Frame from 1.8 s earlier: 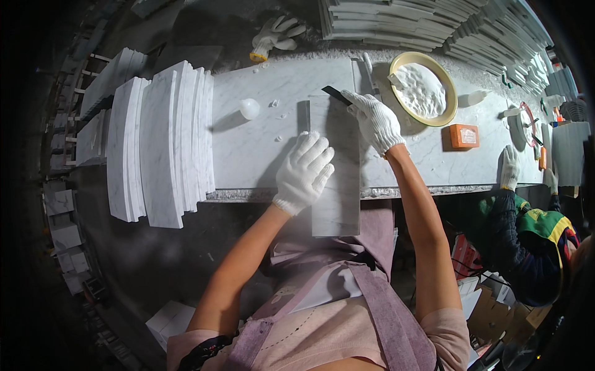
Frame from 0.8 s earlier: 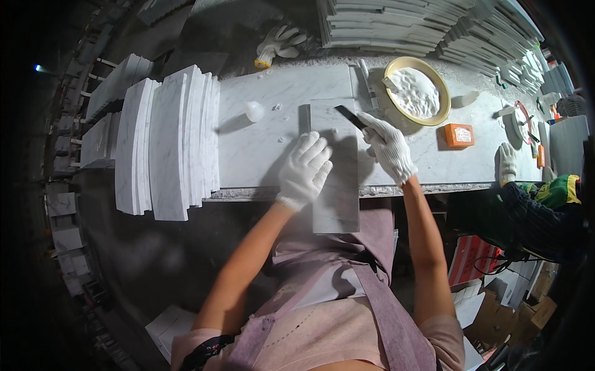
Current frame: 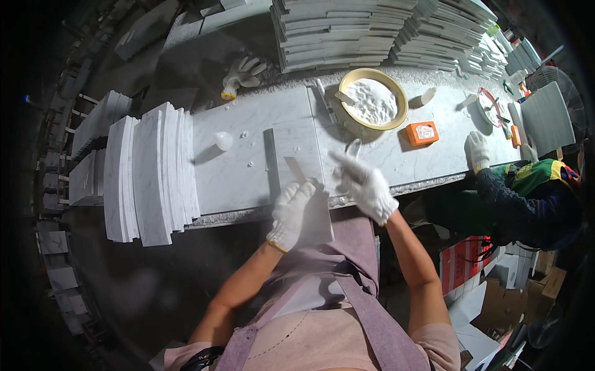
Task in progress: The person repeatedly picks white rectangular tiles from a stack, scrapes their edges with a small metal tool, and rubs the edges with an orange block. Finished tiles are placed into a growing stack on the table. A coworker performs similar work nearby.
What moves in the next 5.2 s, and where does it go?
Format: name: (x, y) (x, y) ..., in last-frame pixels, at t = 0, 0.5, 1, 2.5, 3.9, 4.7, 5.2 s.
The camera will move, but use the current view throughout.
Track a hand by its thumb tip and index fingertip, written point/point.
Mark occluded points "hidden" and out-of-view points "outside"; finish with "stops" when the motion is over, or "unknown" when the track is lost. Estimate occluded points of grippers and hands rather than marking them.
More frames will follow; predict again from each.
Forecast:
thin metal scraper blade: (296, 170) (324, 177) (351, 188) (366, 186) stops
thin metal scraper blade: (345, 98) (365, 129) (385, 162) (375, 177) (363, 180) stops
left hand: (309, 187)/(311, 186) (324, 192)/(322, 194) (340, 203)/(344, 203) (359, 191)/(356, 195) stops
right hand: (343, 183)/(333, 155) (338, 103)/(336, 92) (405, 168)/(406, 161) (373, 193)/(374, 178) stops

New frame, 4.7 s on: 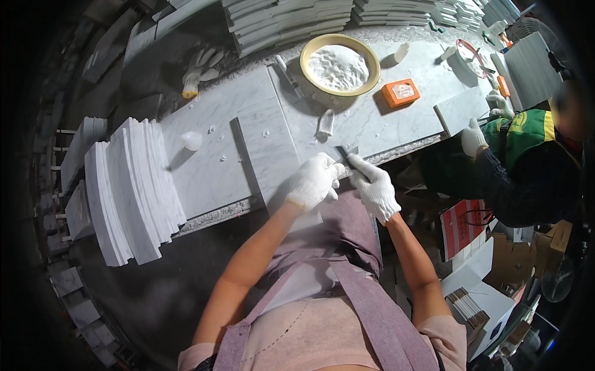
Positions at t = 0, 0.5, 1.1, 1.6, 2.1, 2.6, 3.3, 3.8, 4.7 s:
thin metal scraper blade: (350, 157) (346, 157) (348, 156) (345, 158) (342, 159) (340, 157) (336, 162) (336, 158) (334, 142)
thin metal scraper blade: (344, 156) (347, 153) (340, 154) (370, 149) (357, 155) (339, 163) (352, 152) (335, 160) (371, 153)
left hand: (341, 167)/(338, 172) (342, 166)/(339, 171) (341, 168)/(338, 172) (331, 167)/(333, 160) (324, 174)/(329, 161) (321, 173)/(328, 161) (322, 173)/(323, 160) (321, 172)/(322, 159) (324, 158)/(323, 144)
right hand: (357, 171)/(353, 155) (354, 168)/(355, 152) (349, 168)/(351, 151) (368, 169)/(372, 152) (358, 176)/(355, 161) (355, 185)/(350, 161) (350, 178)/(348, 159) (344, 181)/(342, 164) (370, 171)/(382, 155)

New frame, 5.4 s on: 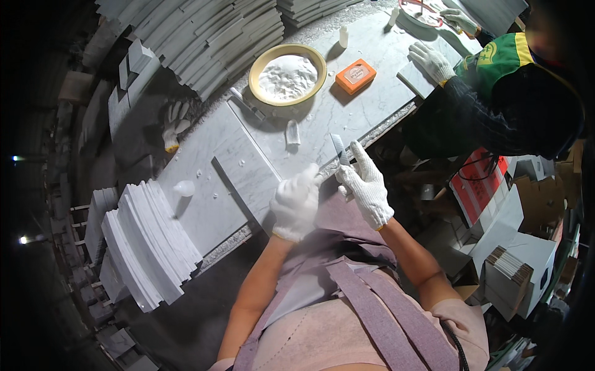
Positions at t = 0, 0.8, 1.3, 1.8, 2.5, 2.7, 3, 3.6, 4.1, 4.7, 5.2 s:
thin metal scraper blade: (326, 168) (325, 154) (325, 167) (331, 168) (315, 166) stops
thin metal scraper blade: (339, 148) hidden hidden (348, 150) (327, 159) (330, 156) (316, 171) (315, 172) (320, 166) (316, 175) (342, 158)
left hand: (316, 180)/(309, 168) (312, 174)/(316, 172) (326, 181)/(326, 182) (318, 180)/(314, 161) (307, 179)/(301, 167) (308, 179)/(302, 168) (308, 179)/(302, 169) (310, 180)/(301, 173) (309, 180)/(302, 172) (306, 185)/(310, 174) (303, 185)/(307, 173)
right hand: (341, 167)/(354, 147) (323, 196)/(328, 169) (335, 172)/(330, 176) (350, 168)/(347, 156) (334, 174)/(332, 155) (340, 175)/(333, 155) (331, 184)/(324, 167) (333, 182)/(323, 166) (333, 185)/(325, 170) (337, 190)/(325, 175) (348, 176)/(348, 155)

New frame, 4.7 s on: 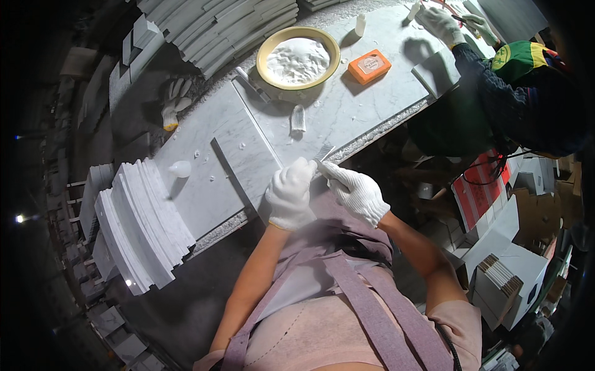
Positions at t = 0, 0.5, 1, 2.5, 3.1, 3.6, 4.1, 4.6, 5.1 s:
thin metal scraper blade: (325, 156) (321, 154) (335, 159) (269, 79) stops
thin metal scraper blade: (319, 164) (348, 149) (352, 146) (358, 172) (360, 165) (347, 182) (314, 197) (310, 208) (319, 188)
left hand: (308, 174)/(313, 163) (305, 174)/(310, 161) (316, 170)/(320, 158) (237, 116)/(217, 101) (286, 245)/(289, 235) (254, 234)/(251, 222) (275, 226)/(264, 217) (281, 218)/(267, 217) (277, 209)/(270, 209)
right hand: (339, 182)/(329, 165) (353, 169)/(354, 147) (356, 163)/(365, 140) (363, 190)/(369, 165) (358, 185)/(367, 160) (347, 200)/(344, 199) (318, 211)/(316, 209) (317, 222)/(313, 215) (325, 206)/(321, 199)

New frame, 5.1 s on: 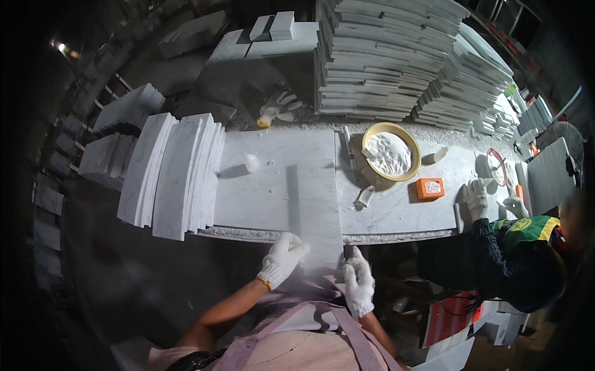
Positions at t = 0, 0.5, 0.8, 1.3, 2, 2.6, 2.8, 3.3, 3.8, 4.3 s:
thin metal scraper blade: (349, 252) (331, 257) (326, 255) (316, 252) (361, 252) (351, 245) (345, 247) (353, 252) (381, 261) (380, 261)
white rectangular marble tile: (319, 218) (313, 220) (311, 220) (305, 214) (281, 211) (142, 167) (142, 165) stops
left hand: (306, 248)/(298, 244) (303, 257)/(289, 248) (301, 254)/(288, 245) (284, 242)/(277, 235) (237, 237)/(238, 232) (148, 202)/(155, 202) (143, 201)/(146, 201) (138, 205)/(125, 193) (333, 204)/(333, 176) (319, 300)/(331, 277)
right hand: (345, 268)/(344, 261) (336, 272)/(337, 265) (318, 277)/(320, 270) (322, 268)/(321, 257) (356, 265)/(354, 260) (349, 257)/(347, 255) (345, 262)/(342, 259) (350, 264)/(347, 261) (375, 273)/(370, 271) (375, 271)/(369, 272)

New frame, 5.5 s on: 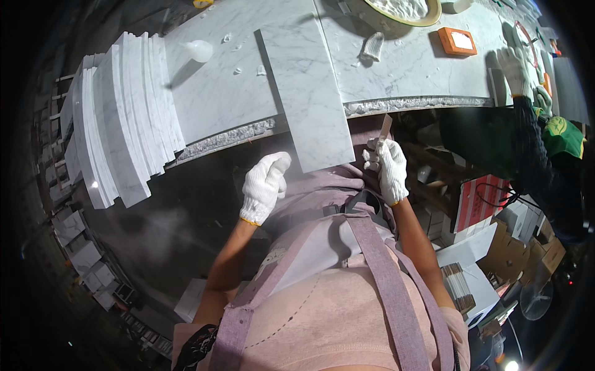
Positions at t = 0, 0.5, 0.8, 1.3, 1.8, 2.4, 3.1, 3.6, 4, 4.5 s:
left hand: (283, 162)/(285, 156) (295, 152)/(284, 147) (316, 151)/(314, 144) (317, 150)/(298, 165) (318, 149)/(300, 164) (302, 147)/(285, 137) (306, 78)/(288, 49) (309, 101)/(300, 76) (294, 47)/(283, 26) (311, 152)/(302, 122)

